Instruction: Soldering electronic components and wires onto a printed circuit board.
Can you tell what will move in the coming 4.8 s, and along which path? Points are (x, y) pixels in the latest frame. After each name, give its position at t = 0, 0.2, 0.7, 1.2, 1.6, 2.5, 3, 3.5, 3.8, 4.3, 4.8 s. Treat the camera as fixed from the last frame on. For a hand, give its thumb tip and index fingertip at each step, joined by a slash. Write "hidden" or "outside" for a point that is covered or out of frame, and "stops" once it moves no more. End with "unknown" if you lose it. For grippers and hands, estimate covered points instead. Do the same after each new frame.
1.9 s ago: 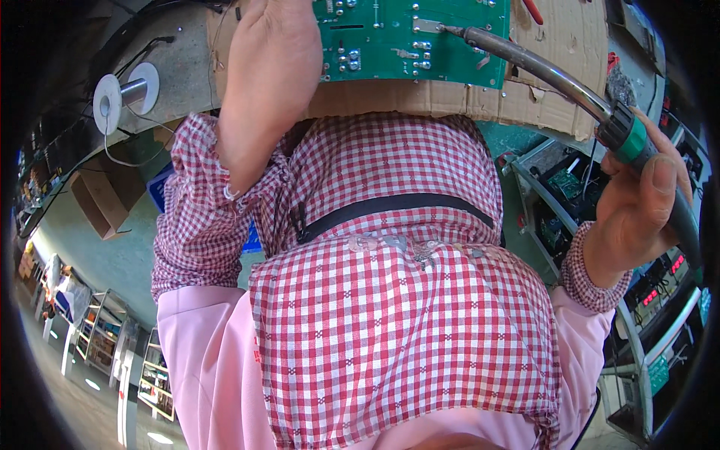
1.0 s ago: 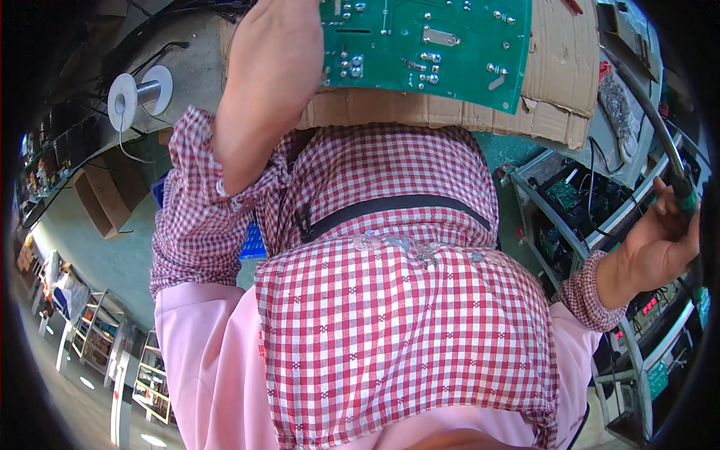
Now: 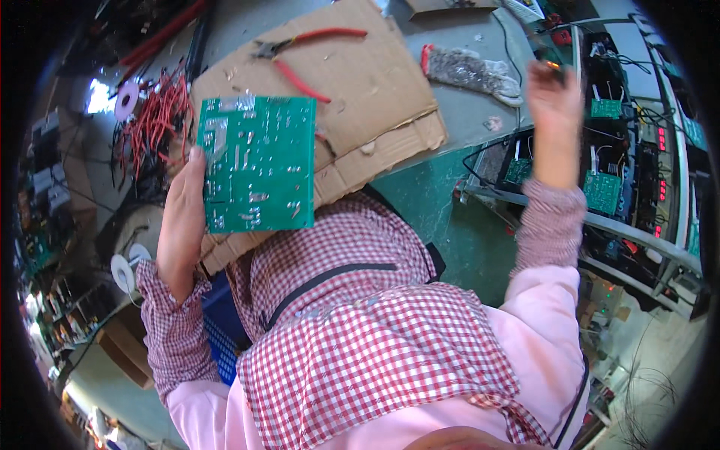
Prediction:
green circuit board: (258, 163) (258, 155) (236, 176) stops
soldering iron: (551, 67) (481, 30) (484, 28) hidden hidden hidden hidden hidden (536, 89) stops
black wire: hidden hidden hidden hidden hidden hidden (118, 120) (266, 223) (237, 266) (236, 287) (335, 391)
black wire: hidden hidden hidden hidden hidden hidden (118, 120) (266, 223) (240, 264) (239, 285) (337, 392)
left hand: (200, 153)/(221, 155) (197, 152)/(211, 145) (139, 169)/(142, 156) (133, 194)/(129, 184) (138, 186)/(135, 168) (130, 181)/(124, 168) (145, 182)/(137, 170) (124, 307)/(161, 200) (184, 344)/(239, 222) (145, 437)/(141, 329) outside/(351, 449)
right hand: (568, 69)/(553, 65) (504, 40)/(487, 31) (493, 35)/(484, 22) (190, 40)/(182, 41) (161, 146)/(144, 149) (120, 178)/(122, 163) (115, 81)/(140, 59) (371, 193)/(352, 182) (383, 252)/(363, 244) (432, 212)/(424, 194) (415, 412)/(302, 214)

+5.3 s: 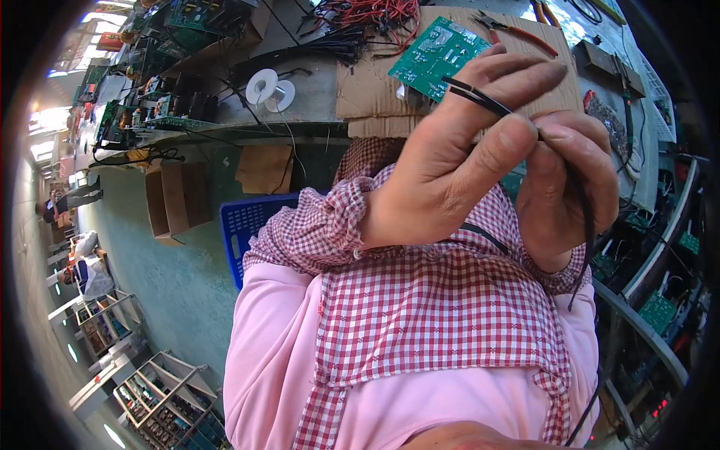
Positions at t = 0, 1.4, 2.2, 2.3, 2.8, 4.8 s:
green circuit board: (441, 56) (441, 56) (441, 56) (441, 56) (441, 56) (356, 77)
black wire: (551, 146) (530, 256) (549, 234) (556, 223) (581, 198) (518, 139)
black wire: (551, 148) (530, 256) (549, 234) (557, 224) (581, 199) (516, 175)
left hand: (524, 152)/(548, 86) (448, 260)/(439, 242) (394, 185)/(389, 187) (380, 115)/(378, 119) (532, 165)/(539, 157) (301, 80)/(316, 59)
right hand: (528, 151)/(555, 123) (501, 268)/(514, 254) (543, 226)/(530, 246) (547, 218)/(531, 235) (546, 201)/(548, 189) (563, 176)/(530, 129)

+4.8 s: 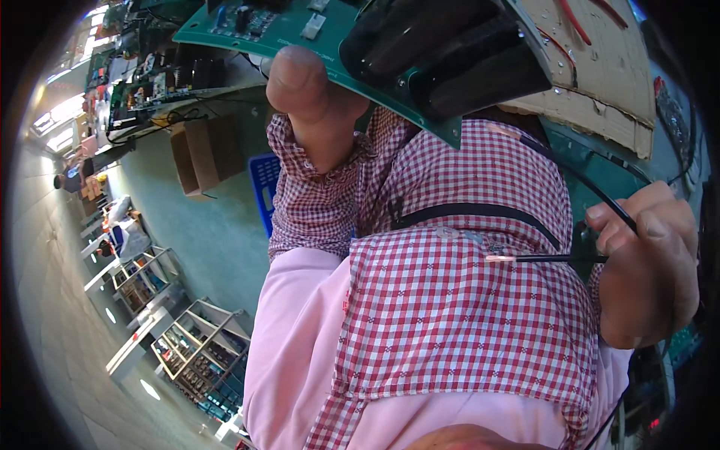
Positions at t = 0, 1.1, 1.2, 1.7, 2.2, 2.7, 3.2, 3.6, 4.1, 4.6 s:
green circuit board: (360, 39) (392, 25) (392, 26) (438, 25) (408, 18) (437, 20) (352, 15) (305, 23) (289, 44) (276, 39)
black wire: (608, 202) (349, 218) (353, 220) (372, 202) (370, 206) (421, 245) (336, 289) (267, 301) (263, 264) (263, 282)
black wire: (591, 259) (354, 263) (359, 263) (401, 245) (390, 250) (427, 293) (381, 303) (343, 310) (296, 316) (297, 340)
left hand: (279, 54)/(299, 19) (281, 59)/(315, 14) (278, 58)/(315, 13) (269, 59)/(317, 8) (262, 56)/outside (240, 52)/outside (209, 55)/outside (211, 83)/(266, 12) (214, 92)/(264, 20) (209, 81)/(259, 10)
right hand: (640, 273)/(632, 210) (430, 271)/(397, 236) (431, 274)/(398, 236) (453, 256)/(408, 224) (447, 252)/(409, 215) (480, 276)/(435, 253) (401, 245)/(353, 209) (366, 217)/(320, 173) (382, 226)/(331, 179) (386, 228)/(331, 170)

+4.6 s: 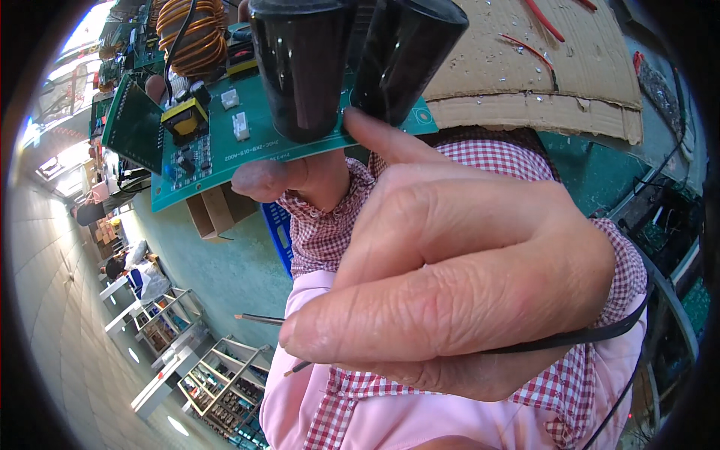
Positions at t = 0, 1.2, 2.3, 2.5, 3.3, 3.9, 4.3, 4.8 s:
green circuit board: (270, 90) (277, 68) (338, 76) (347, 72) (350, 75) (347, 82) (369, 80) (421, 54)
black wire: (272, 321) (323, 314) (531, 128) (528, 135) (529, 149) (527, 164) (626, 179) (399, 102)
black wire: (302, 366) (334, 348) (521, 196) (521, 202) (523, 211) (538, 228) (522, 201) outside
left hand: (213, 143)/(247, 68) (175, 124)/(239, 21) (213, 137)/(252, 73) (234, 143)/(250, 94) (226, 173)/(223, 121) (367, 110)/(315, 84) (316, 124)/(294, 75) (333, 39)/outside
right hand: (372, 268)/(319, 225) (411, 261)/(348, 195) (574, 186)/(548, 112) (573, 190)/(552, 122) (572, 205)/(556, 138) (589, 205)/(557, 149) (567, 154)/(529, 103) (430, 58)/(389, 7)

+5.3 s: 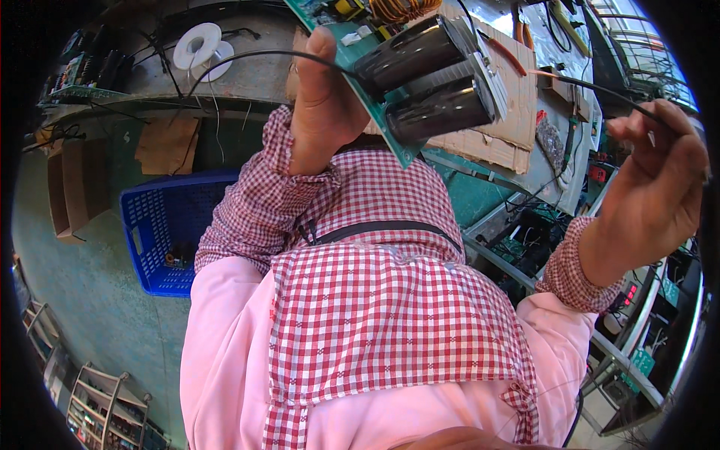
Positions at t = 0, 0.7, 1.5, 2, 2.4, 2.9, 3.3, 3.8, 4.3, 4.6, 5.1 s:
green circuit board: (377, 62) (402, 103) (402, 109) (408, 112) hidden hidden hidden hidden hidden hidden (436, 89)
black wire: (270, 52) (272, 74) (280, 125) (281, 121) hidden hidden hidden hidden hidden hidden (233, 32)
black wire: (641, 109) (573, 127) (586, 162) (583, 163) (578, 161) (594, 172) (597, 155) (596, 156) (599, 150) (601, 145) (559, 84)
left hand: (283, 50)/(374, 7) (284, 50)/(380, 10) (290, 53)/(370, 13) (301, 51)/(372, 12) unknown
right hand: (685, 152)/(653, 100) (566, 143)/(547, 116) (553, 189)/(550, 137) (545, 186)/(546, 135) (522, 195)/(528, 130) (553, 181)/(535, 137) (579, 149)/(539, 123) (579, 145)/(541, 130) (577, 143)/(560, 129) (555, 142)/(560, 113) (539, 79)/(536, 46)

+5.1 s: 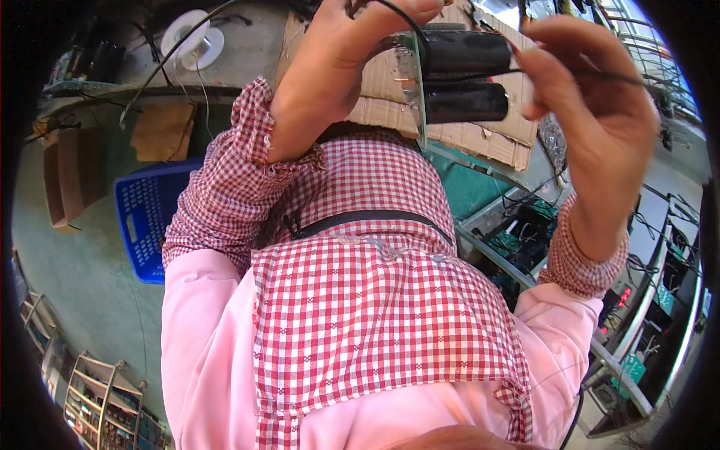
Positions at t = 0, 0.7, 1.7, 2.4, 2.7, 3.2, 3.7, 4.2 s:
green circuit board: (419, 70) (378, 59) (425, 91) (423, 79) (388, 62) stops
soldering iron: hidden hidden hidden hidden hidden hidden (507, 138) (487, 135)
black wire: (208, 19) (482, 70) (493, 125) (476, 114) stops
black wire: (562, 72) (482, 65) (489, 114) (468, 108) stops
solder wire strand: (207, 107) (207, 107) (207, 107) (207, 107) (207, 107) (235, 74) (375, 98) (377, 93)
left hand: outside (435, 61)/(415, 1) (450, 99)/(426, 34) (424, 87)/(402, 31) (210, 31)/(183, 38) (237, 93)/(242, 86) (358, 96)/(363, 88) (359, 90)/(364, 83)
right hand: (535, 57)/(533, 22) (457, 73)/(454, 64) (464, 114)/(458, 103) (557, 151)/(548, 138) unknown

